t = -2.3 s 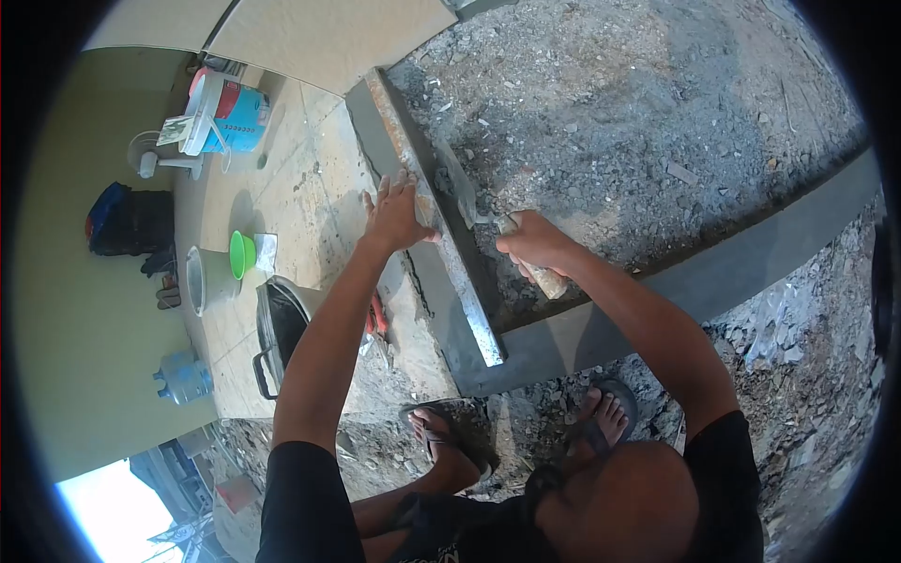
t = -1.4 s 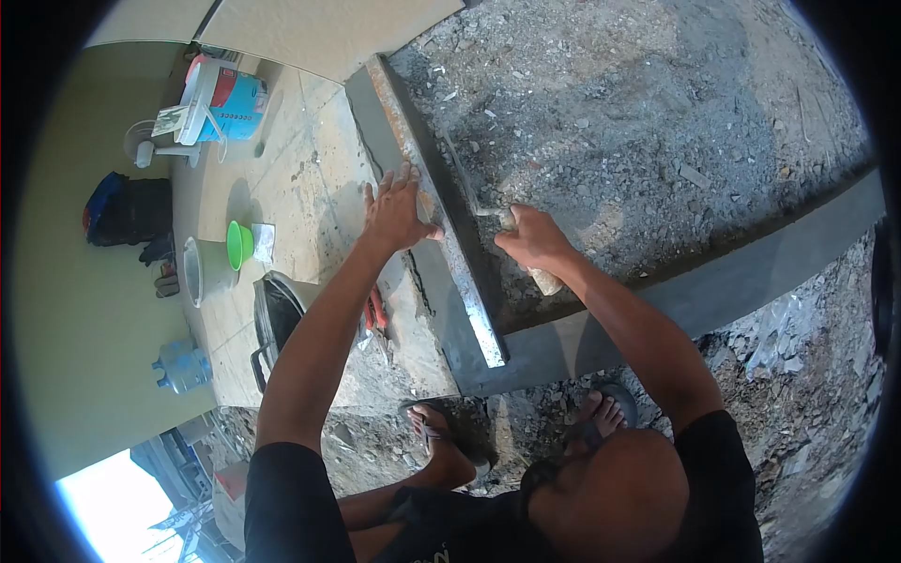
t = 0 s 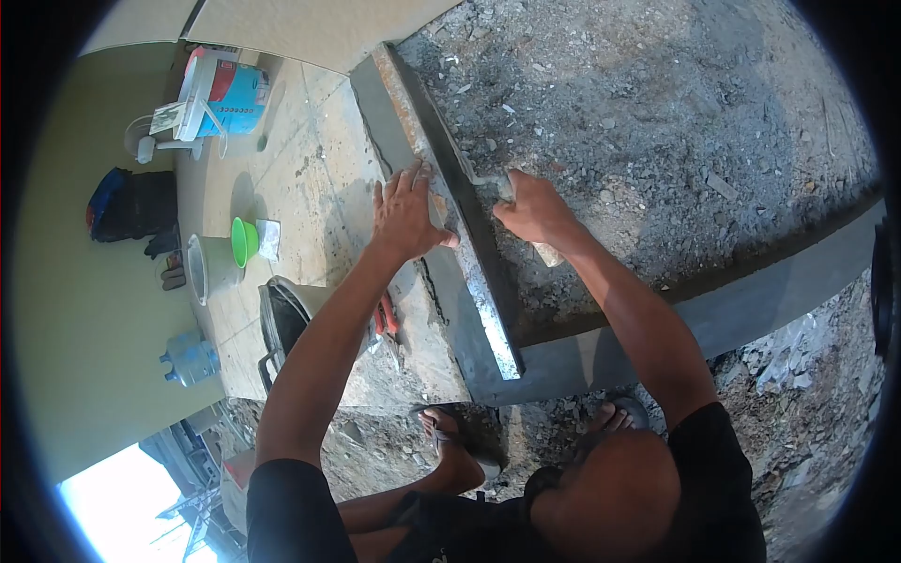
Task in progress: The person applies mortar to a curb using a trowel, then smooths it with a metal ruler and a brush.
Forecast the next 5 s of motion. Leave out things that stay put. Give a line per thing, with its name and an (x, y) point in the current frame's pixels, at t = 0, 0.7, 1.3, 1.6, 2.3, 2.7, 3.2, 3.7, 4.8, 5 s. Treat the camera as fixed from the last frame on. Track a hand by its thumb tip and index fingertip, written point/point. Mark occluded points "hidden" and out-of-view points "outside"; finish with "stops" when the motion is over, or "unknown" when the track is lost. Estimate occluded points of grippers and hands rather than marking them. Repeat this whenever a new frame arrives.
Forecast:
steel trowel with wooden handle: (462, 158) (492, 290) (487, 281) (539, 275) (442, 327) (260, 374) (274, 345) (296, 365) (306, 362) (296, 358)
rectangular plastering float: (269, 332) (269, 332) (269, 332) (269, 332) (269, 332) (252, 368) (264, 379) (284, 373) (273, 349) (278, 371)
left hand: (451, 241)/(424, 168) (449, 240)/(423, 166) (449, 240)/(422, 166) (446, 240)/(424, 173) (267, 394)/(247, 385) (243, 388)/(259, 384) (265, 395)/(260, 379) (288, 376)/(287, 360) (280, 376)/(272, 359) (279, 382)/(278, 366)
right hand: (500, 205)/(515, 190) (540, 350)/(552, 332) (532, 334)/(544, 318) (568, 367)/(582, 345) (524, 428)/(519, 396) (268, 426)/(246, 393) (287, 357)/(290, 341) (306, 378)/(312, 365) (311, 371)/(315, 362) (306, 370)/(312, 362)

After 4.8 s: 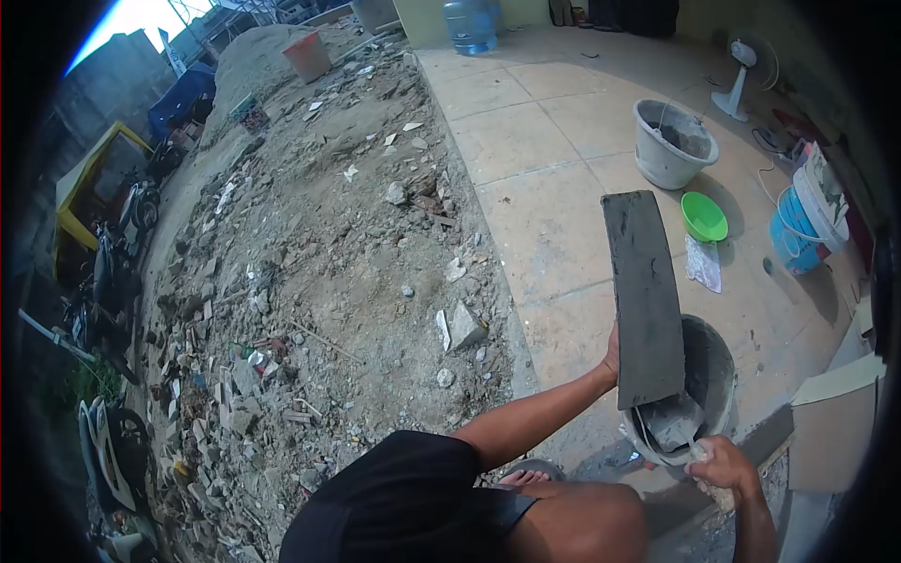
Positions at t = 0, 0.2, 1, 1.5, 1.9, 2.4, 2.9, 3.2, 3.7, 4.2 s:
steel trowel with wooden handle: (677, 426) (686, 419) (714, 437) (748, 459) (691, 447) (715, 464) (679, 473) (713, 498) outside outside
rectangular plastering float: (646, 300) (619, 301) (683, 380) (672, 342) (669, 367) (680, 379) (690, 349) (678, 382) (666, 385) (731, 405)
left hand: (624, 316)/(647, 309) (624, 321)/(644, 327) (678, 387)/(690, 388) (671, 342)/(683, 336) (677, 361)/(688, 353) (713, 386)/(724, 363) (702, 363)/(709, 378) (689, 387)/(687, 407) (660, 374)/(652, 376) (717, 510)/(740, 503)
right hand: (691, 470)/(693, 469) (698, 474)/(698, 474) (671, 495)/(696, 484) (696, 524)/(704, 510) (678, 519)/(681, 519) (727, 513)/(728, 513) (665, 534)/(648, 532) (682, 545)/(667, 543) unknown

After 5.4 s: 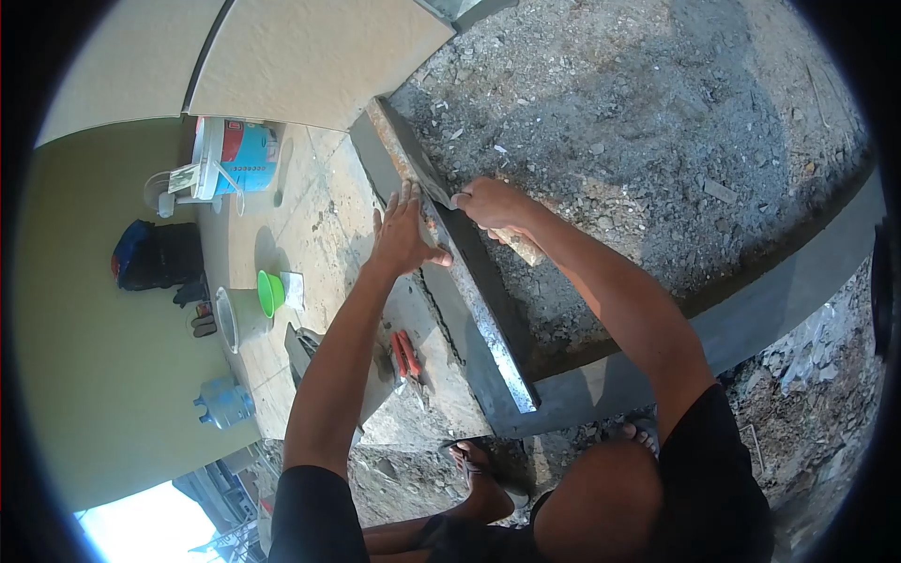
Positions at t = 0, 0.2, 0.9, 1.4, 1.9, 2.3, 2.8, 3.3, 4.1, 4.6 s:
steel trowel with wooden handle: (436, 187) (427, 186) (427, 173) (475, 221) (428, 191) (441, 194) (498, 323) (482, 391) (315, 414) (325, 396)
rectangular plastering float: (300, 359) (300, 359) (300, 359) (300, 359) (300, 359) (300, 359) (300, 359) (300, 359) (350, 357) (345, 359)
left hand: (447, 266)/(411, 185) (444, 265)/(414, 190) (445, 265)/(411, 189) (447, 265)/(411, 189) (445, 265)/(412, 188) (445, 264)/(411, 186) (446, 263)/(412, 186) (274, 327)/(254, 299) (297, 398)/(318, 385) (316, 389)/(317, 382)
right hand: (454, 197)/(469, 211) (452, 206)/(465, 213) (451, 186)/(467, 199) (493, 239)/(506, 251) (450, 204)/(461, 210) (465, 203)/(479, 216) (527, 350)/(543, 355) (537, 467)/(552, 451) (347, 452)/(348, 434) (356, 429)/(365, 417)

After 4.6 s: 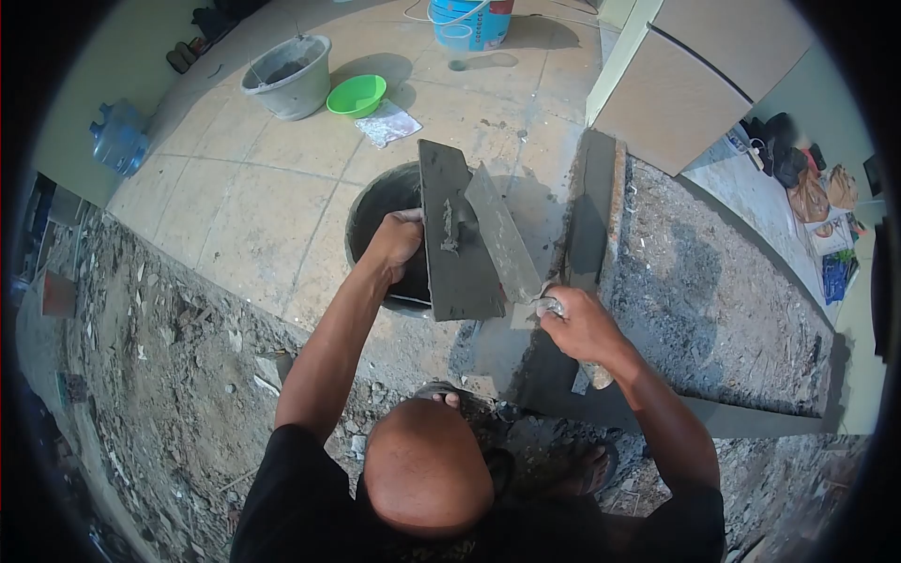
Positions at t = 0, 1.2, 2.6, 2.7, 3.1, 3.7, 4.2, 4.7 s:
steel trowel with wooden handle: (510, 251) (717, 277) (631, 196) (633, 196) (635, 205) (626, 192) (637, 192) (625, 181)
rectangular plastering float: (453, 232) (435, 244) (517, 273) stops
left hand: (434, 226)/(449, 223) (375, 228)/(391, 223) (604, 220)/(618, 174) stops
right hand: (542, 309)/(543, 305) (718, 348)/(709, 342) (636, 226)/(631, 215) (637, 225)/(632, 215) (639, 240)/(635, 234) (631, 220)/(626, 210) (639, 222)/(633, 217) (627, 213)/(624, 204)

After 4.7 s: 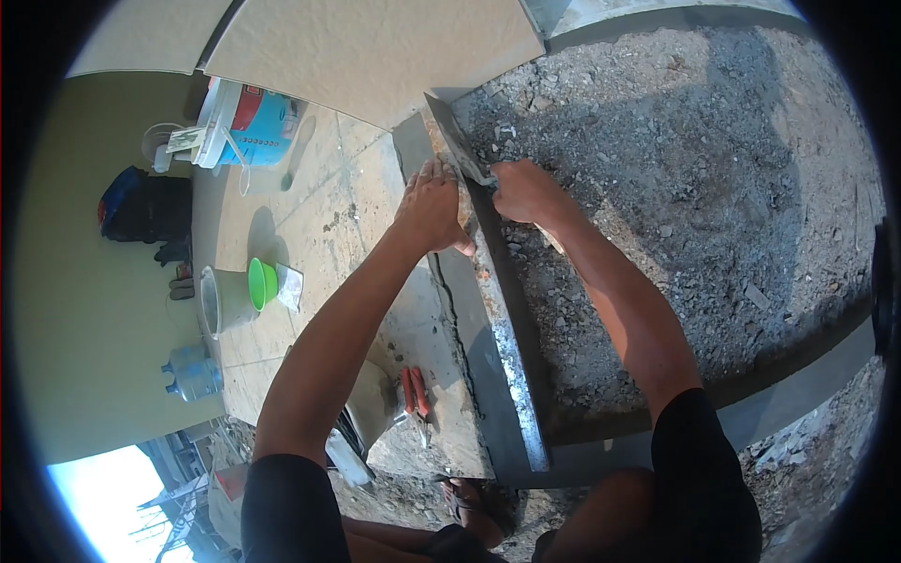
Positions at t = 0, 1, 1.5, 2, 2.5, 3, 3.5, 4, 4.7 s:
steel trowel with wooden handle: (466, 155) (466, 150) (496, 168) (480, 175) (498, 182) (497, 196) (483, 157) (486, 182) (529, 212)
right hand: (504, 194)/(499, 177) (517, 185)/(507, 170) (533, 209)/(530, 193) (515, 211)/(510, 194) (535, 233)/(531, 215) (532, 245)/(528, 232) (521, 190)/(514, 171) (538, 224)/(528, 207) (568, 259)/(561, 237)

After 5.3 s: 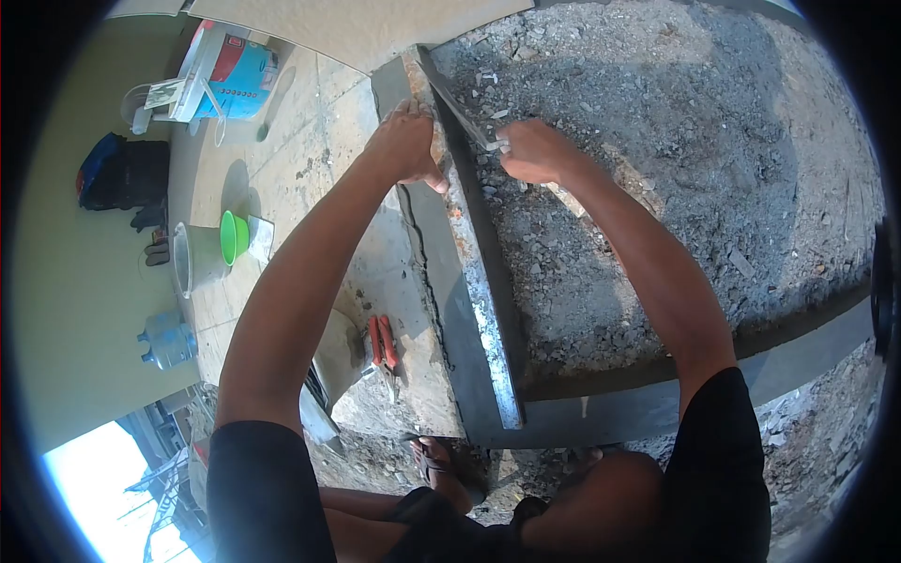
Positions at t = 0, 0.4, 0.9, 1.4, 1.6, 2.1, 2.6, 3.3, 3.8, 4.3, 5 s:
steel trowel with wooden handle: (466, 118) (490, 213) (537, 341) (482, 103) (466, 93) (466, 128) (519, 302) (525, 238) (517, 294) (535, 412) (573, 382)
left hand: (434, 185)/(420, 109) (434, 190)/(421, 123) (435, 189)/(422, 118) (436, 190)/(421, 113) (436, 189)/(418, 116) (436, 187)/(420, 118) (433, 188)/(420, 116) (468, 270)/(447, 198) (472, 311)/(459, 242) (474, 313)/(459, 241) (350, 405)/(343, 362)
right hand: (512, 152)/(504, 132) (538, 258)/(538, 248) (580, 386)/(586, 373) (522, 145)/(514, 126) (511, 130)/(499, 110) (514, 166)/(506, 146) (565, 342)/(565, 328) (567, 290)/(565, 272) (561, 334)/(561, 321) (575, 453)/(578, 438) (598, 450)/(594, 439)

